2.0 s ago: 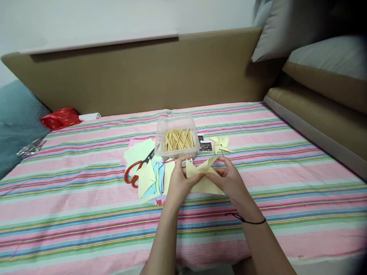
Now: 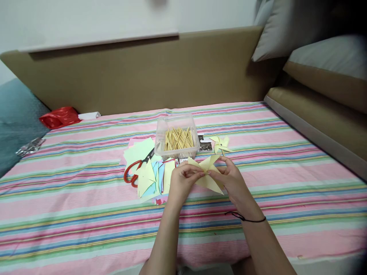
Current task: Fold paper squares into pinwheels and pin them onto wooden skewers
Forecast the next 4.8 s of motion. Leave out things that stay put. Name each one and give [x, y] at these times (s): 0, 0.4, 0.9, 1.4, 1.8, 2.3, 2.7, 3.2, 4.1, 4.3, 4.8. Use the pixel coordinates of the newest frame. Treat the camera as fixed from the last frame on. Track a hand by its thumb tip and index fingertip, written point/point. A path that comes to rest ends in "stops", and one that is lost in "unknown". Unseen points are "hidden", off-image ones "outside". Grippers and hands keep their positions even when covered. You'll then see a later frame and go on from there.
yellow paper pinwheel: [206, 173] [207, 173] [206, 173] [206, 172] [205, 172] [204, 172] [203, 173] [195, 166] [197, 163] stops
left hand: [206, 173]/[203, 172] [207, 170]/[199, 168] [206, 169]/[187, 157] [206, 170]/[187, 156] [206, 169]/[187, 155] [204, 169]/[187, 156] [205, 172]/[192, 158] [195, 164]/[180, 157] [196, 162]/[179, 160] [197, 163]/[180, 161] [199, 164]/[182, 161]
right hand: [208, 169]/[215, 159] [208, 169]/[214, 158] [207, 169]/[214, 158] [207, 169]/[214, 158] [208, 168]/[214, 158] [207, 168]/[214, 156] [206, 171]/[214, 158] [223, 156]/[217, 156] [205, 167]/[203, 165] [203, 167]/[203, 166] [201, 167]/[204, 165]

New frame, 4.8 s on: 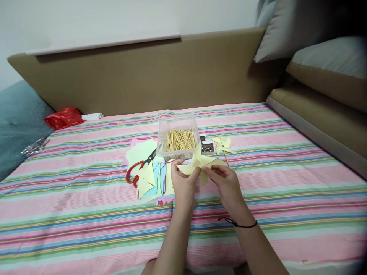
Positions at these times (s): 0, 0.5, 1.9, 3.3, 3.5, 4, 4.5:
yellow paper pinwheel: [200, 165] [202, 164] [204, 164] [204, 164] [205, 165] [207, 172] [205, 174]
left hand: [201, 165]/[184, 162] [202, 165]/[185, 162] [205, 166]/[187, 162] [205, 166]/[187, 161] [206, 166]/[187, 161] [203, 169]/[190, 158] [206, 174]/[192, 160]
right hand: [204, 169]/[206, 167] [204, 167]/[205, 167] [205, 167]/[207, 170] [206, 168]/[208, 171] [207, 167]/[208, 170] [209, 171]/[213, 177] [206, 176]/[212, 181]

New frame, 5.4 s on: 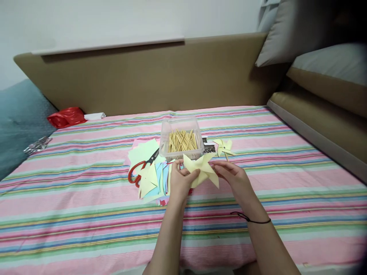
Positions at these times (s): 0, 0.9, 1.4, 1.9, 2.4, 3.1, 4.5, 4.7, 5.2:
yellow paper pinwheel: [201, 170] [206, 177] [202, 175] [202, 175] [201, 174] [202, 169] stops
left hand: [202, 168]/[186, 162] [205, 178]/[191, 169] [201, 174]/[188, 166] [201, 175]/[188, 166] [201, 173]/[188, 165] [203, 168]/[188, 161] stops
right hand: [216, 166]/[213, 163] [214, 149]/[212, 152] [212, 149]/[210, 153] [210, 148]/[209, 153] [219, 165]/[221, 169] [224, 167]/[227, 170] [220, 168]/[220, 168] [222, 167]/[223, 166] [224, 165]/[223, 164]

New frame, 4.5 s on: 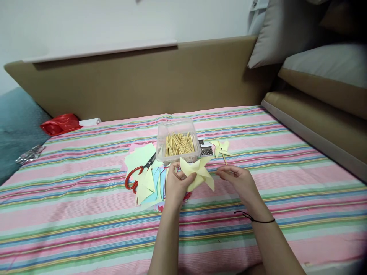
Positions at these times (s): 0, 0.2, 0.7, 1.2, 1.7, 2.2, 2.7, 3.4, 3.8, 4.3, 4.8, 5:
yellow paper pinwheel: [197, 173] [197, 173] [199, 173] [201, 171] [203, 170] [203, 170] [203, 170] [203, 170] [204, 171] [204, 172] [205, 174] [206, 175]
small metal thumbtack: [217, 171] [218, 170] [219, 168] [216, 172] [208, 176] hidden hidden hidden hidden hidden hidden hidden
left hand: [198, 172]/[183, 166] [198, 171]/[183, 166] [199, 172]/[184, 166] [201, 171]/[185, 167] [204, 171]/[190, 164] [206, 173]/[189, 164] [206, 173]/[189, 163] [205, 172]/[189, 164] [206, 173]/[189, 164] [206, 174]/[193, 165] [206, 175]/[190, 166] [206, 175]/[191, 167]
right hand: [217, 171]/[218, 171] [219, 169]/[220, 169] [221, 168]/[220, 166] [219, 171]/[219, 171] [210, 173]/[209, 175] [209, 172]/[208, 174] [209, 173]/[208, 175] [209, 173]/[211, 173] [208, 174]/[220, 159] stops

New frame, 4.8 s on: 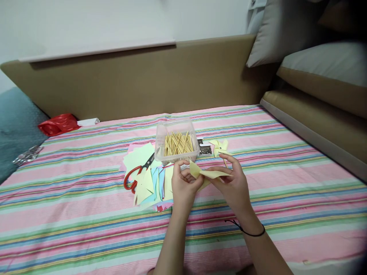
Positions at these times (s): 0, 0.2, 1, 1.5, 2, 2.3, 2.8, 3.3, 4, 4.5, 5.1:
yellow paper pinwheel: [204, 173] [205, 174] [205, 171] [208, 170] [205, 170] [206, 172] [208, 174] [199, 175] [141, 178] [128, 183] [148, 181]
left hand: [205, 175]/[189, 166] [206, 175]/[190, 166] [206, 172]/[190, 162] [210, 175]/[193, 161] [208, 173]/[191, 162] [209, 174]/[192, 163] [211, 178]/[194, 165] [201, 173]/[185, 162] [142, 178]/[137, 165] [130, 182]/[128, 171] [151, 178]/[143, 161]
right hand: [207, 174]/[219, 156] [207, 174]/[218, 157] [209, 172]/[218, 155] [211, 172]/[220, 159] [210, 172]/[216, 159] [210, 172]/[217, 157] [211, 171]/[219, 157] [218, 164]/[218, 156] [178, 148]/[178, 149] [171, 148]/[174, 147] [190, 181]/[188, 174]

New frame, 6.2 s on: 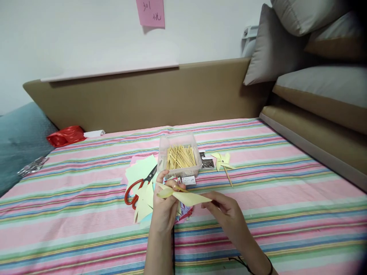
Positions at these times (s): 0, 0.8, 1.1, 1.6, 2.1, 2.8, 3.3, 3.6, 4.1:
yellow paper pinwheel: [177, 196] [177, 201] [177, 202] [177, 204] [176, 206] [177, 201] [177, 197] [161, 183] [173, 171]
wooden skewer: [193, 193] [196, 198] [195, 198] [195, 199] [194, 201] [194, 200] [188, 199] stops
left hand: [179, 191]/[166, 172] [178, 192]/[166, 173] [178, 190]/[166, 173] [174, 193]/[162, 174] [174, 194]/[163, 174] [177, 191]/[165, 171] [178, 192]/[165, 171] [162, 182]/[153, 173] [144, 179]/[151, 176]
right hand: [203, 201]/[197, 198] [204, 202]/[198, 200] [204, 203]/[198, 201] [204, 203]/[198, 199] [203, 204]/[197, 201] [203, 204]/[197, 201] [201, 205]/[194, 200] [197, 209]/[192, 210] [193, 213]/[193, 218]

